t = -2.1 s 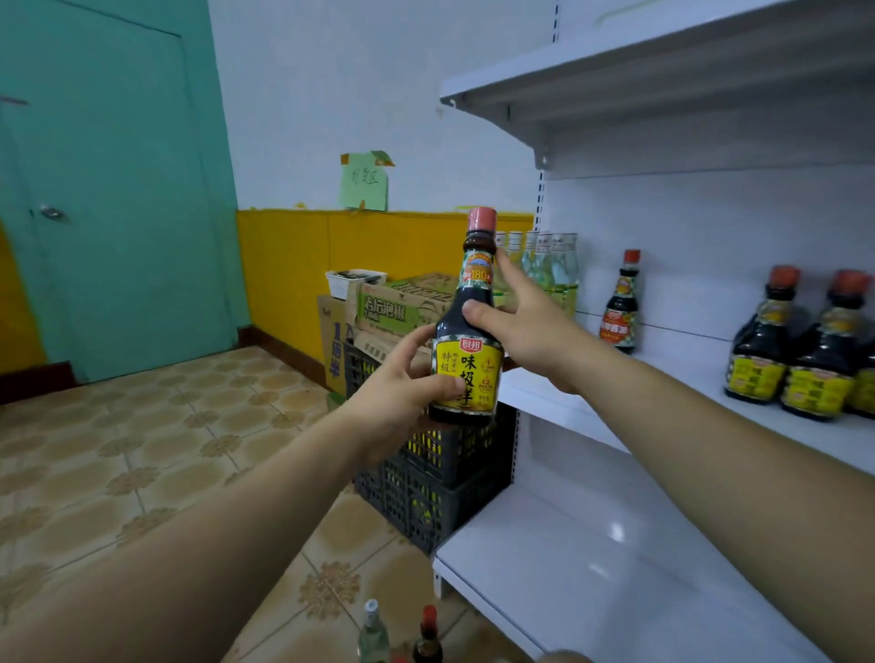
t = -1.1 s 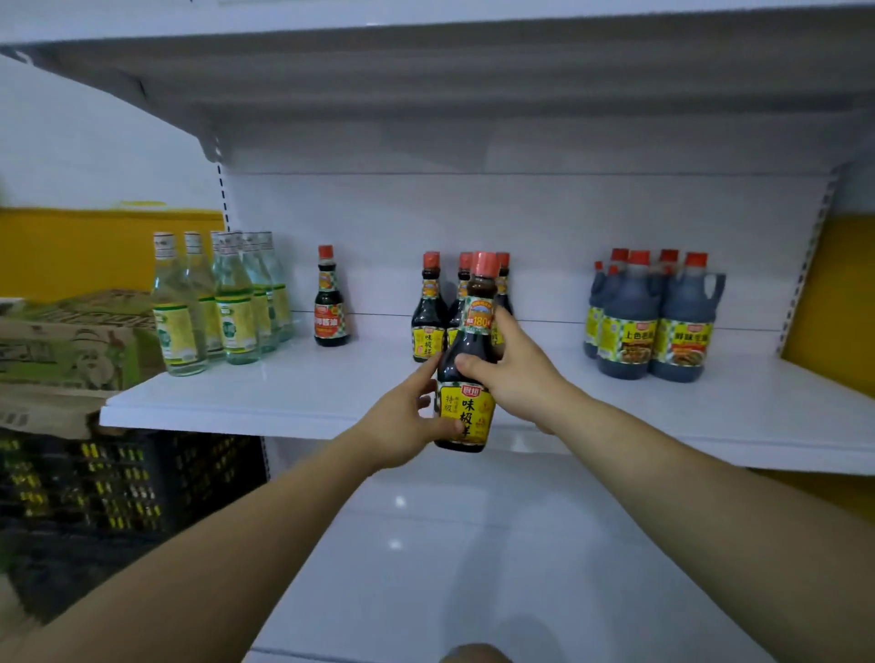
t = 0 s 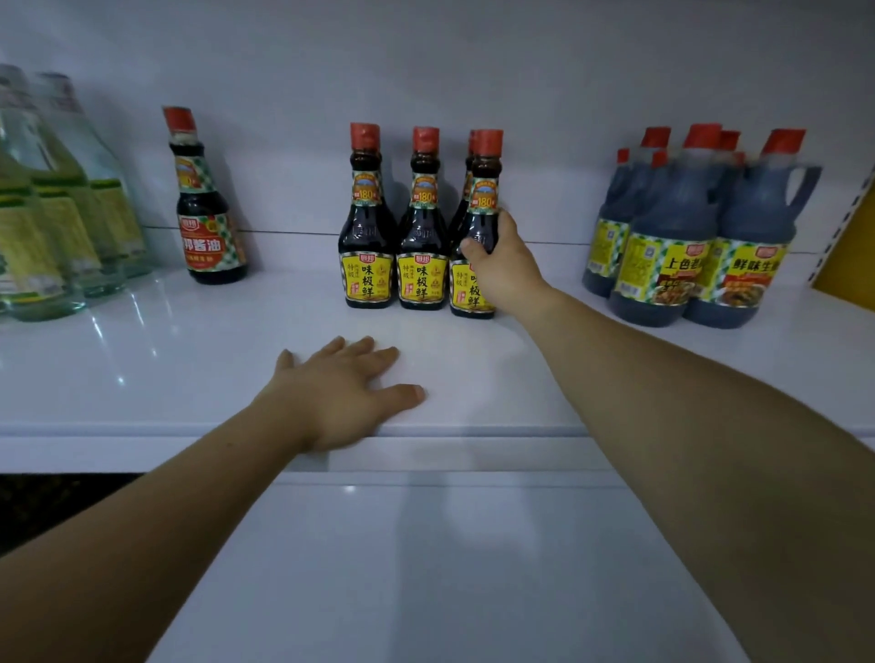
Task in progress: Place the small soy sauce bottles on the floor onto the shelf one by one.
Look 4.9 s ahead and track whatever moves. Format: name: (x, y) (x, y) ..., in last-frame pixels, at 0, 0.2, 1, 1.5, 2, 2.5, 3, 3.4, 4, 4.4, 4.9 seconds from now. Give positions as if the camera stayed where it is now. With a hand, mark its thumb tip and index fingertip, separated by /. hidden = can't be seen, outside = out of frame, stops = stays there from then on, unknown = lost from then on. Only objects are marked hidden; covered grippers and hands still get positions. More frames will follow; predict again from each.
left hand: (417, 384)/(397, 341) (419, 385)/(398, 341) (418, 384)/(395, 336) (311, 412)/(290, 325) outside unknown
right hand: (465, 238)/(480, 213) (465, 235)/(481, 211) (436, 274)/(500, 212) (387, 294)/(434, 236) outside unknown

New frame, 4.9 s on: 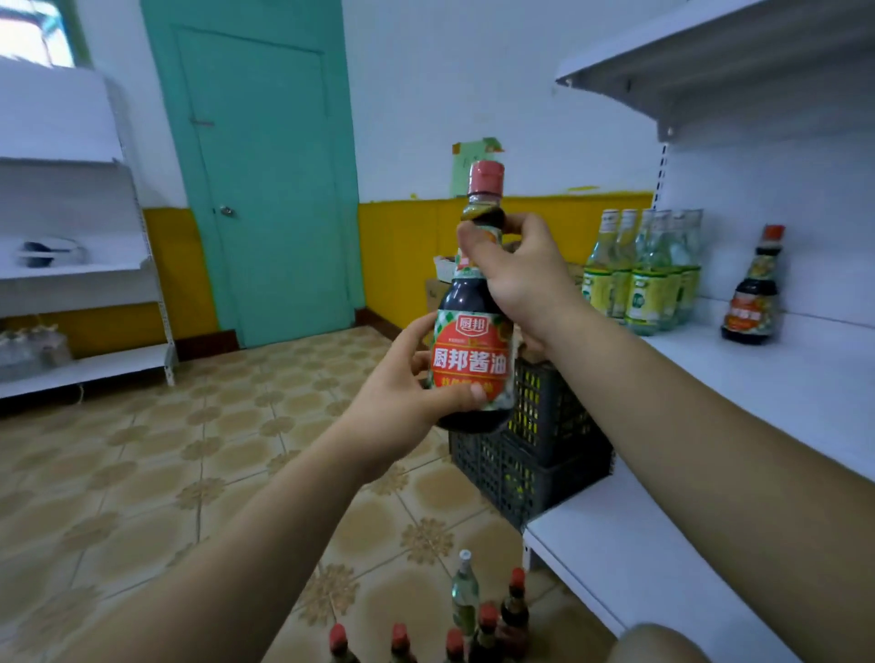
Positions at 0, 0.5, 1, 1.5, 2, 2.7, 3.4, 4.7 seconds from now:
small red-label soy sauce bottle: (474, 317) (627, 325) (782, 351) (781, 325) (795, 307) (805, 298) (802, 288) hidden
left hand: (491, 399)/(450, 314) (616, 397)/(611, 327) (756, 399)/(751, 347) (706, 381)/(698, 363) (703, 376)/(699, 360) (703, 375)/(702, 359) (697, 373)/(689, 348) outside/(298, 631)
right hand: (456, 218)/(482, 219) (626, 249)/(618, 249) (764, 326)/(794, 279) (769, 309)/(802, 287) (787, 299)/(809, 292) (804, 294)/(826, 289) (754, 311)/(784, 302) (326, 593)/(339, 569)

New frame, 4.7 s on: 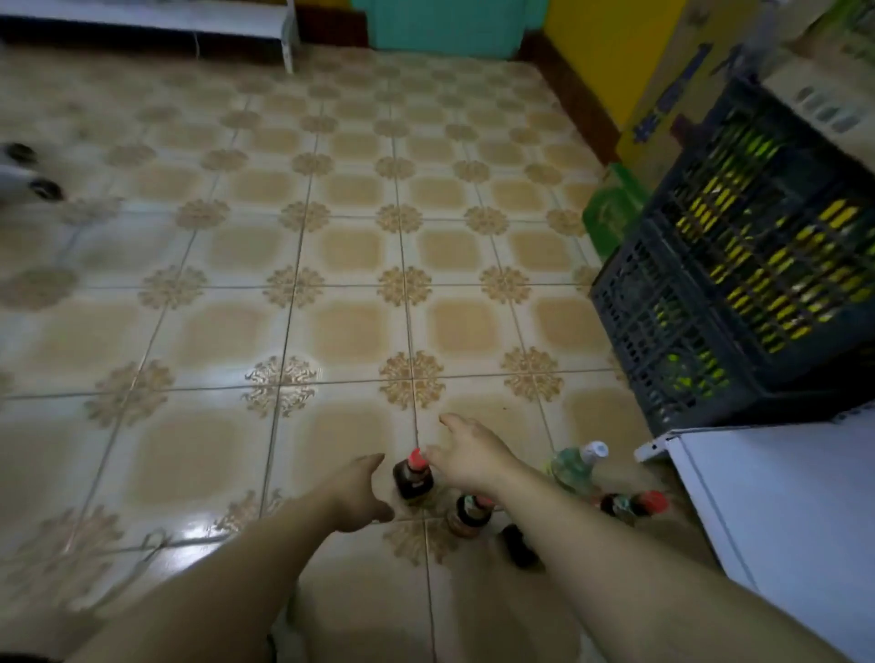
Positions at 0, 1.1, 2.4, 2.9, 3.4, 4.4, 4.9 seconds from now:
small yellow-label soy sauce bottle: (413, 474) (491, 357) hidden hidden hidden hidden hidden
left hand: (396, 511)/(377, 446) (493, 412)/(482, 292) unknown
right hand: (419, 443)/(440, 408) (481, 231)/(497, 190) unknown

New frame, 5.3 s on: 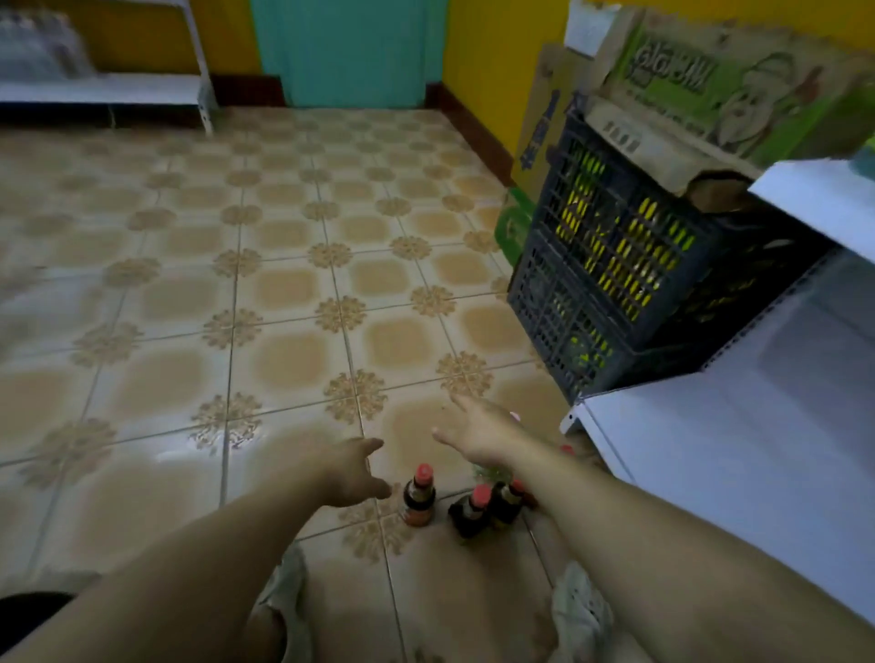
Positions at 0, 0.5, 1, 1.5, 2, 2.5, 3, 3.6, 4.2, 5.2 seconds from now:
small red-label soy sauce bottle: (418, 498) (413, 492) (455, 383) outside hidden hidden outside outside outside outside
left hand: (392, 486)/(378, 432) (406, 519)/(412, 482) (435, 454)/(438, 384) (843, 400)/(791, 167) unknown
right hand: (429, 426)/(453, 390) (420, 478)/(415, 467) (496, 303)/(496, 289) outside unknown

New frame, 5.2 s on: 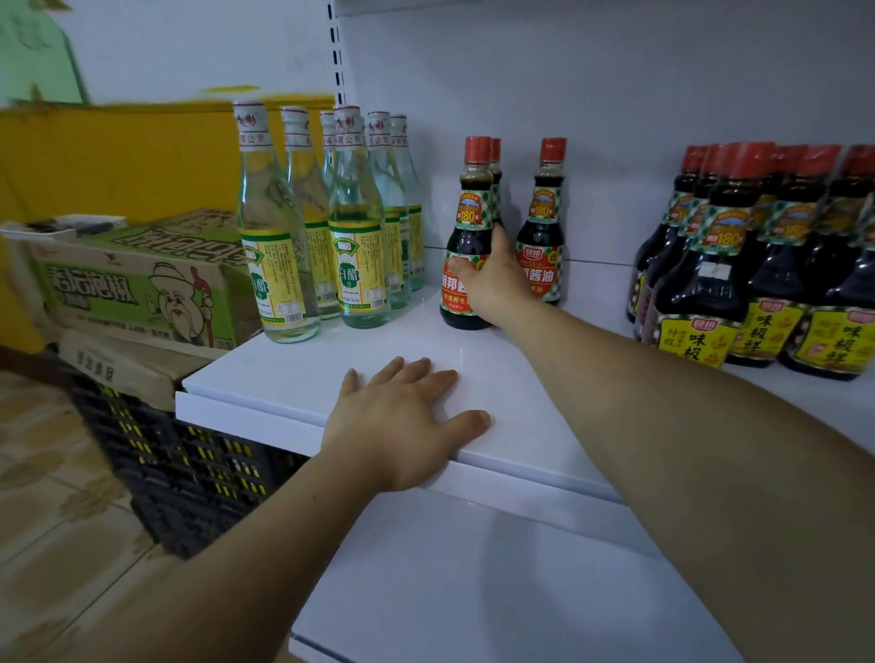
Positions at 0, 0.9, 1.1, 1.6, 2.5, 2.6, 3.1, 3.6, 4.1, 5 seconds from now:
left hand: (482, 410)/(457, 363) (469, 492)/(429, 414) outside/(312, 565) outside outside outside unknown
right hand: (451, 255)/(485, 224) (463, 396)/(493, 330) (387, 520)/(427, 418) outside outside outside unknown

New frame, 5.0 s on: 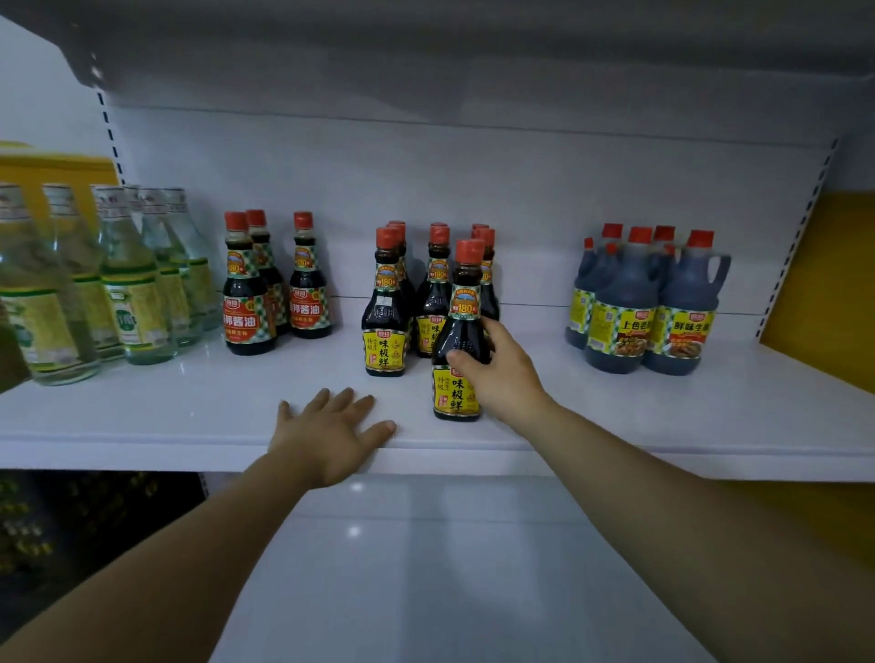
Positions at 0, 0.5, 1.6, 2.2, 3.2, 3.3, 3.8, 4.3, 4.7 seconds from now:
small yellow-label soy sauce bottle: (461, 342) (434, 317) (425, 335) stops
small yellow-label soy sauce bottle: outside outside outside outside outside outside outside outside (172, 464)
left hand: (387, 420)/(372, 391) (386, 420)/(373, 390) (314, 480)/(290, 424) outside outside outside outside outside (172, 567)/(144, 447)
right hand: (450, 347)/(464, 317) (427, 323)/(451, 296) (335, 339)/(371, 303) outside outside outside outside outside (147, 423)/(164, 378)

